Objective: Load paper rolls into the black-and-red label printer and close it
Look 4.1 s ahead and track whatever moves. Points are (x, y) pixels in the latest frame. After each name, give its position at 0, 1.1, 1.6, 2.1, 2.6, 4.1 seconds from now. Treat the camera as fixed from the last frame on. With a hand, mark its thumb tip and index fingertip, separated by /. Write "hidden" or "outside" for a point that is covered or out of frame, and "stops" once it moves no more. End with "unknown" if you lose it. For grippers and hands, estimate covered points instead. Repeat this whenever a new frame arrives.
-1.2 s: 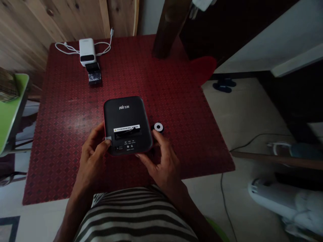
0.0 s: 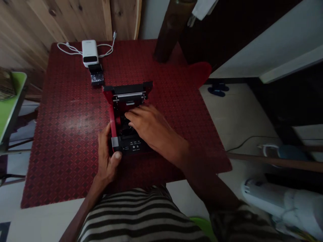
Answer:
black paper roll with white end: hidden (172, 87) (158, 102) stops
black paper roll with white end: (163, 128) (163, 128) (163, 128) (164, 130) (136, 134) (130, 128)
left hand: (117, 151)/(112, 123) (118, 149)/(112, 122) (118, 149)/(112, 121) (118, 150)/(112, 121) (117, 150)/(110, 123) (94, 79)/(107, 86)
right hand: (130, 119)/(124, 122) (166, 90)/(170, 85) (153, 105)/(157, 98) (160, 134)/(156, 127) (146, 131)/(135, 128) (137, 128)/(134, 140)

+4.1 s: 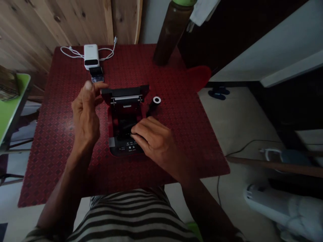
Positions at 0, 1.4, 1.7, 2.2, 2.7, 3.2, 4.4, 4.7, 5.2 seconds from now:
black paper roll with white end: (155, 105) (155, 105) (155, 105) (155, 105) (155, 105) (155, 105) (155, 105) (155, 105) (167, 103)
black paper roll with white end: (126, 128) hidden hidden hidden (128, 126) (123, 125) (161, 134) stops
left hand: (92, 80)/(106, 87) (113, 136)/(111, 122) (112, 137)/(111, 122) (115, 135)/(112, 122) (111, 136)/(112, 122) (115, 149)/(109, 124) (115, 147)/(110, 122) stops
right hand: (134, 129)/(131, 140) (140, 152)/(152, 127) (134, 153)/(144, 130) (135, 152)/(146, 129) (135, 155)/(146, 130) (124, 123)/(119, 127) (158, 140)/(155, 129) (174, 128)/(167, 119) (162, 107)/(164, 100)

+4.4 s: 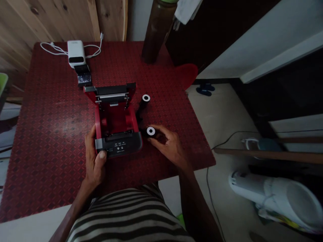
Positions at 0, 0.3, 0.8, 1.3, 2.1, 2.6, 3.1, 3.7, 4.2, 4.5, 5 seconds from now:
black paper roll with white end: (144, 103) (144, 103) (155, 101) (117, 122) (115, 125) (115, 128) (115, 125) hidden hidden hidden hidden
right hand: (149, 138)/(146, 128) (163, 126)/(157, 117) (151, 106)/(152, 99) (123, 121)/(117, 126) (117, 120)/(115, 126) (124, 127)/(104, 130) (122, 130)/(115, 137) (124, 138)/(115, 140) (122, 141)/(113, 138) (132, 147)/(129, 129) (130, 151)/(138, 132)

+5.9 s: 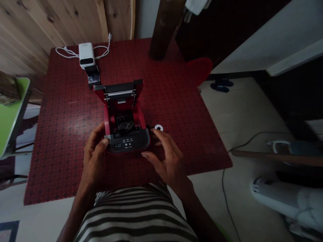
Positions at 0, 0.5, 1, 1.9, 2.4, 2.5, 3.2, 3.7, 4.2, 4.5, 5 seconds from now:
black paper roll with white end: (125, 122) (121, 120) (120, 119) (161, 97) (154, 101) stops
black paper roll with white end: (158, 128) (158, 128) (158, 128) (158, 128) (158, 128) (158, 128) (183, 126) (123, 119) (124, 121) stops
left hand: (107, 137)/(106, 123) (113, 149)/(106, 124) (114, 149)/(106, 124) (113, 148)/(106, 123) (113, 148)/(108, 123) (113, 147)/(108, 123) (113, 149)/(106, 123) (114, 149)/(106, 124) (114, 150)/(106, 123) (111, 149)/(107, 124) (79, 79)/(96, 81)
right hand: (142, 150)/(150, 127) (124, 118)/(121, 123) (124, 116)/(119, 120) (156, 99)/(160, 94) (161, 113)/(162, 103) (165, 124)/(164, 116) (167, 133)/(166, 116) (130, 119)/(119, 119) (127, 117)/(116, 122) (125, 127)/(122, 137) (130, 128)/(125, 138)

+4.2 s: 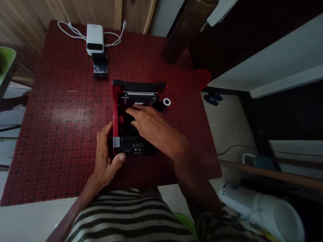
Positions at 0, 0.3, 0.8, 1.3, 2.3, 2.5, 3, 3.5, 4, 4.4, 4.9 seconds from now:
black paper roll with white end: (130, 121) (130, 123) (134, 124) hidden hidden hidden hidden (134, 125) (129, 123) (128, 121) (196, 129)
left hand: (122, 153)/(114, 122) (119, 152)/(114, 123) (102, 66)/(112, 71) (120, 126)/(112, 109) (114, 136)/(113, 121) (116, 135)/(114, 122) (117, 134)/(115, 122) (116, 134)/(116, 120) (122, 152)/(115, 120) (123, 151)/(115, 121) (123, 150)/(116, 120)
right hand: (136, 118)/(122, 121) (134, 129)/(130, 140) (143, 132)/(135, 141) (145, 137)/(137, 143) (137, 154)/(151, 134) (136, 151)/(149, 134) (135, 152)/(148, 133) (140, 156)/(153, 133) (131, 118)/(124, 121) (132, 119)/(123, 118) (176, 133)/(187, 124)

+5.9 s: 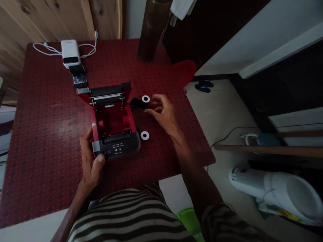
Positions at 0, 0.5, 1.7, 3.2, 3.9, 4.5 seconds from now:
black-and-red label printer: (112, 123) (112, 124) (114, 123) (114, 129) stops
black paper roll with white end: (144, 102) (177, 103) (113, 126) hidden hidden hidden
left hand: (103, 153)/(96, 127) (103, 153)/(94, 127) (103, 153)/(94, 127) (102, 131)/(97, 117) (92, 135)/(96, 122) (98, 142)/(97, 130)
right hand: (145, 110)/(150, 100) (160, 114)/(161, 100) (119, 123)/(103, 129) (121, 140)/(115, 143) (131, 141)/(125, 130) (128, 151)/(136, 133)

